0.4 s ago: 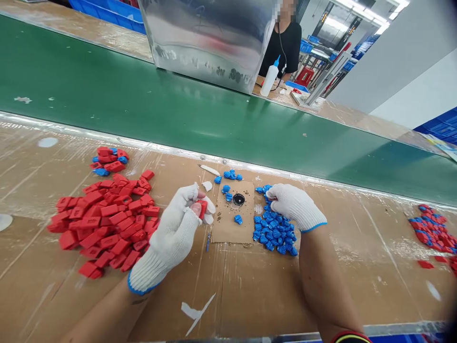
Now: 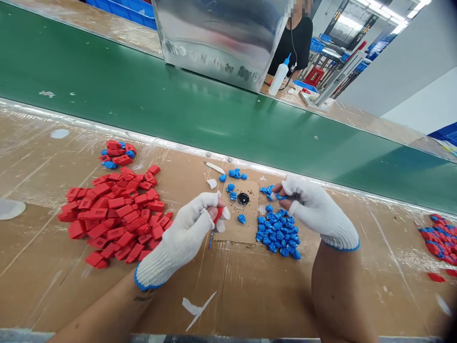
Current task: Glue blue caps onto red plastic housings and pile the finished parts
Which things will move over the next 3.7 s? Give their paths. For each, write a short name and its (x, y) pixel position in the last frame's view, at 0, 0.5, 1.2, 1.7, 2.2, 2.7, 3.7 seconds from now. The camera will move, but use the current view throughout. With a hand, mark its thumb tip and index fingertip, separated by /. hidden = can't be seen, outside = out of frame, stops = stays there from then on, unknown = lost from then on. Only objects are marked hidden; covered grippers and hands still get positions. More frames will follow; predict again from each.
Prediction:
red plastic housing: (218, 214) (213, 203) (208, 189) (208, 189) (207, 190) (225, 202) (218, 208)
blue plastic cap: (279, 196) (228, 215) (242, 198) (242, 198) (250, 195) (261, 190) (255, 205)
left hand: (220, 207)/(222, 209) (227, 213)/(224, 228) (210, 192)/(201, 185) (211, 195)/(199, 190) (210, 193)/(200, 187) (223, 208)/(210, 203) (216, 208)/(213, 203)
right hand: (277, 202)/(279, 204) (224, 215)/(224, 231) (252, 201)/(247, 205) (256, 201)/(248, 205) (259, 199)/(256, 201) (259, 194)/(276, 196) (249, 208)/(270, 220)

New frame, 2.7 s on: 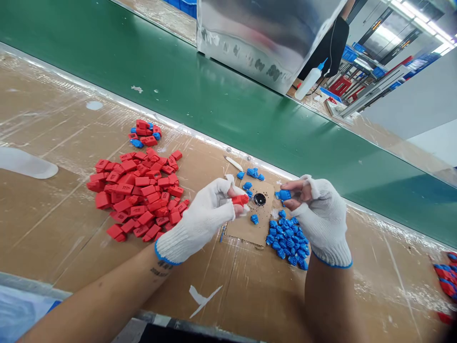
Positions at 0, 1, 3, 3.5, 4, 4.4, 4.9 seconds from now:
red plastic housing: (240, 199) (235, 205) (337, 245) stops
blue plastic cap: (283, 195) (281, 210) (338, 238) stops
red plastic housing: hidden hidden hidden (200, 174) (243, 204) (234, 195) (232, 194)
blue plastic cap: hidden hidden hidden hidden (294, 203) (258, 200) (261, 197)
right hand: (285, 199)/(304, 204) (279, 212)/(301, 228) (341, 224)/(336, 223) (311, 209)/(317, 217) (297, 208)/(294, 208) (271, 203)/(261, 205) (276, 204)/(263, 206)

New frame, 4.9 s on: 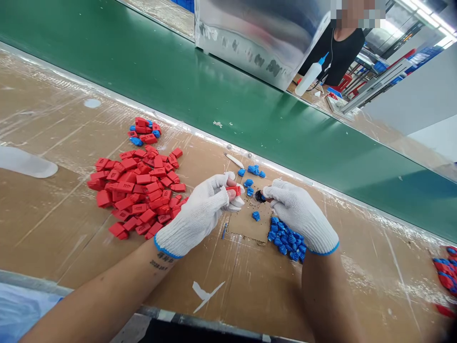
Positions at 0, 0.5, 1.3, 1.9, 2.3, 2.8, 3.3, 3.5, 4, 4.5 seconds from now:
red plastic housing: (233, 191) (242, 198) (252, 214) (253, 218) (247, 215) (249, 217) (254, 229) (280, 234) (319, 240) (339, 244)
blue plastic cap: (262, 194) (284, 196) (282, 211) (270, 218) (267, 219) (261, 218) (269, 233) (303, 254) (330, 240) (338, 236)
left hand: (242, 190)/(234, 187) (255, 199)/(246, 195) (260, 216)/(250, 210) (265, 222)/(253, 214) (254, 221)/(235, 218) (256, 223)/(238, 225) (260, 237)/(242, 233) (277, 241)/(255, 234) (178, 183)/(182, 179) (191, 177)/(191, 178)
right hand: (278, 201)/(264, 203) (288, 196)/(282, 191) (284, 214)/(281, 205) (267, 219)/(267, 222) (265, 221)/(268, 222) (258, 220)/(264, 227) (261, 247)/(258, 237) (297, 265)/(278, 261) unknown

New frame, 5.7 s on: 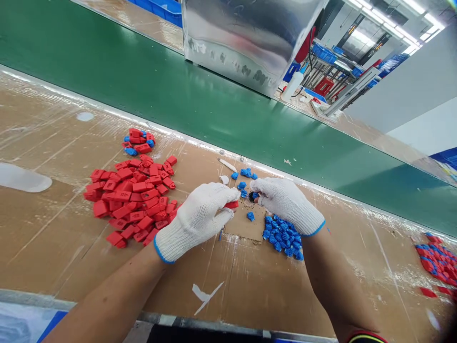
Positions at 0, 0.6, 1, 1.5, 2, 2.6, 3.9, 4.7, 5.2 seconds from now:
red plastic housing: (231, 204) (232, 204) (236, 203) (238, 211) (240, 211) (237, 212) hidden hidden hidden
blue plastic cap: (254, 195) (252, 195) (269, 192) (258, 208) (256, 210) (243, 211) hidden hidden hidden
left hand: (226, 205)/(237, 202) (225, 203)/(236, 199) (231, 208)/(236, 203) (243, 216)/(239, 212) (244, 217)/(241, 214) (232, 210)/(228, 223) (163, 212)/(181, 210) (222, 209)/(234, 208) (228, 212)/(238, 209)
right hand: (261, 197)/(254, 198) (260, 197)/(256, 199) (269, 192)/(277, 196) (254, 211)/(259, 214) (253, 211)/(257, 215) (239, 213)/(246, 224) (346, 214)/(340, 211) (311, 196)/(307, 197) (300, 195)/(293, 194)

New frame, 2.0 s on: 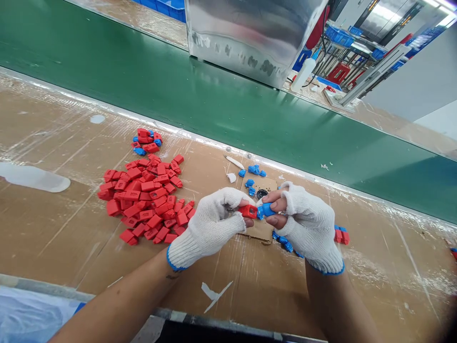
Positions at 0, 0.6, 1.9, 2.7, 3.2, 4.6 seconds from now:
blue plastic cap: (265, 211) (252, 211) hidden hidden hidden hidden
left hand: (252, 218)/(249, 214) (240, 210)/(236, 224) (172, 211)/(189, 208) (230, 208)/(241, 208) (236, 211)/(246, 209) (230, 203)/(244, 194)
right hand: (262, 211)/(266, 216) (247, 214)/(255, 225) (367, 214)/(359, 210) (326, 194)/(321, 195) (313, 193)/(306, 192) (277, 197)/(276, 196)

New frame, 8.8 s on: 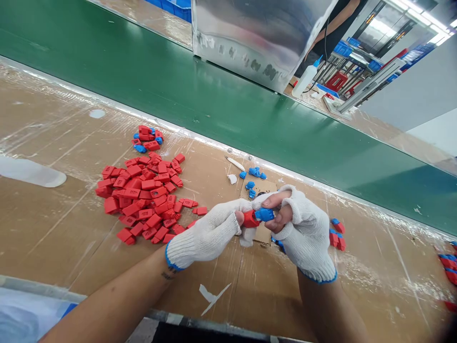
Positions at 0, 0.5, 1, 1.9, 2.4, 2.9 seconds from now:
red plastic housing: (250, 219) (245, 220) (332, 214) hidden hidden (343, 227)
blue plastic cap: (264, 214) (256, 221) (343, 217) hidden hidden (336, 221)
white glue bottle with blue nozzle: hidden hidden hidden hidden (71, 146) (219, 161)
left hand: (251, 211)/(252, 231) (245, 207)/(246, 230) (256, 204)/(249, 231) outside unknown
right hand: (261, 214)/(278, 233) (259, 224)/(262, 236) (345, 224)/(323, 214) unknown

